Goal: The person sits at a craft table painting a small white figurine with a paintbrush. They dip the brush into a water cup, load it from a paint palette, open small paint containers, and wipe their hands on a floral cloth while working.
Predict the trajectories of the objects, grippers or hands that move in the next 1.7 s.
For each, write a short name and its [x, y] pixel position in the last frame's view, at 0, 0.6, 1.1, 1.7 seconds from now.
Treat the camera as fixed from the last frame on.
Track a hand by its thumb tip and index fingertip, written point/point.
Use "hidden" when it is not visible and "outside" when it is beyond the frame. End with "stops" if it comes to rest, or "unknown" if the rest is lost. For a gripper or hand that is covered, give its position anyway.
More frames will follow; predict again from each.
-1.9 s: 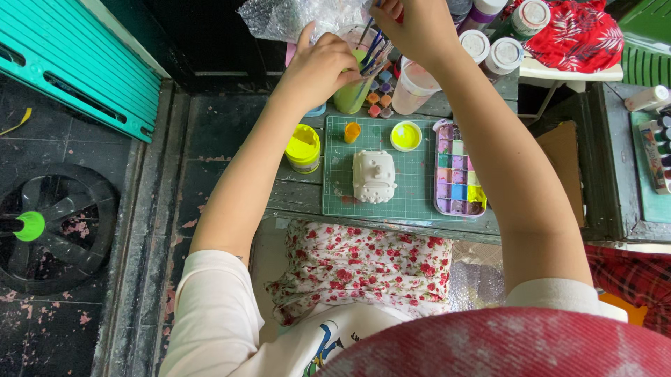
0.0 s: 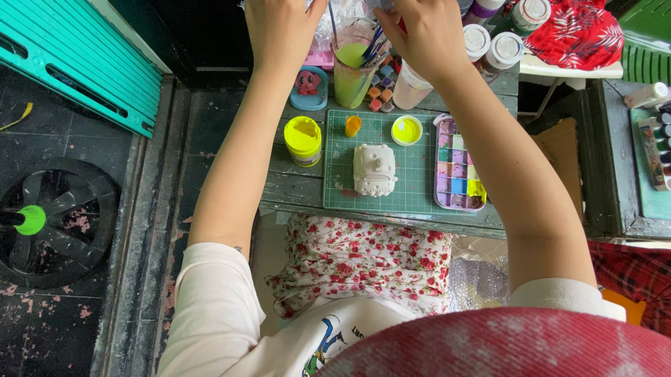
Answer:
right hand: [384, 14]/[397, 18] [402, 5]/[402, 9] [463, 14]/[463, 12] [394, 31]/[399, 23]

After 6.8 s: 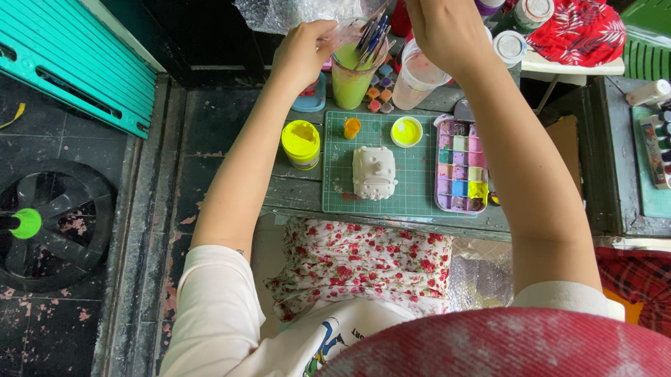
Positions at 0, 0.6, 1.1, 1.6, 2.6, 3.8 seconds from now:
thin brown paintbrush: hidden hidden hidden [389, 6] [447, 56] [437, 65]
left hand: [334, 45]/[333, 24] [337, 44]/[333, 24] [336, 44]/[332, 25] [333, 45]/[330, 24] [360, 74]/[362, 57] [323, 151]/[320, 141]

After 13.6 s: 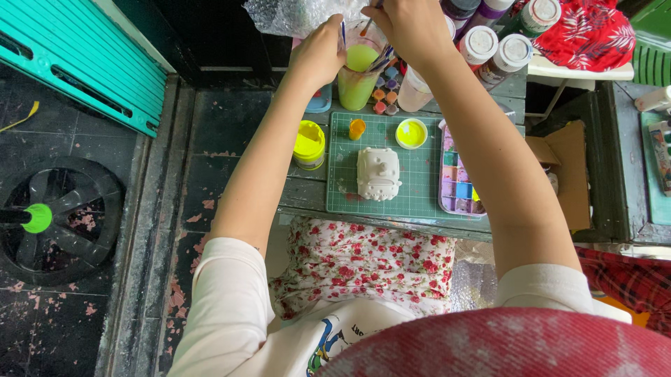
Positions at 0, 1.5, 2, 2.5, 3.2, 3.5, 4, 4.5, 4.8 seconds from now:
blue paintbrush with orange bristles: [371, 19] [399, 31] [524, 143] [380, 245] [348, 263] [353, 269] [426, 272] [437, 261] [443, 244]
left hand: [339, 52]/[335, 15] [345, 52]/[339, 25] [293, 219]/[297, 213] [304, 238]/[305, 239] [312, 259]/[313, 249] [312, 259]/[314, 252] [307, 270]/[305, 251] [392, 259]/[393, 250] [388, 249]/[385, 228]
right hand: [370, 15]/[382, 12] [425, 24]/[424, 26] [523, 143]/[531, 144] [371, 242]/[375, 245] [346, 265]/[348, 260] [347, 272]/[351, 269] [438, 274]/[439, 266] [428, 261]/[425, 251] [437, 241]/[432, 240]

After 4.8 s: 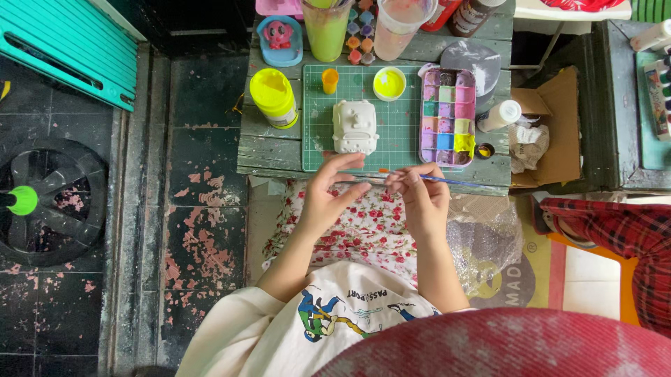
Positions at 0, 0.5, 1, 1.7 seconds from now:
blue paintbrush with orange bristles: [419, 177] [418, 174] [458, 199] [491, 202]
left hand: [361, 184]/[358, 162] [360, 171]/[364, 159] [350, 159]/[343, 139] [334, 93]/[321, 71]
right hand: [413, 174]/[409, 174] [411, 169]/[409, 173] [436, 186]/[434, 186] [471, 185]/[470, 187]

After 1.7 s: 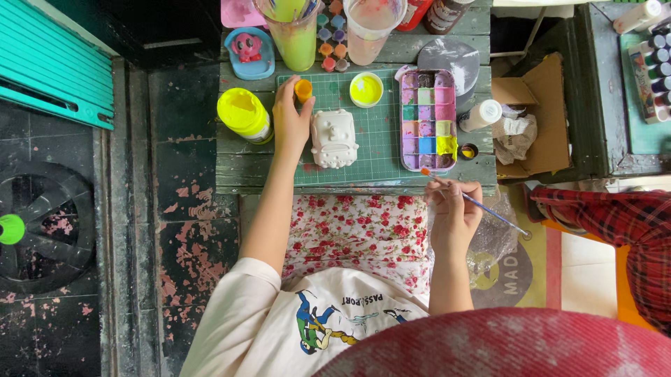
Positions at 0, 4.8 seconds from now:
small orange paint pot: [303, 91] [303, 72]
blue paintbrush with orange bristles: [476, 203] outside
left hand: [311, 99]/[295, 78] [315, 79]/[300, 65]
right hand: [455, 187]/[454, 189] outside

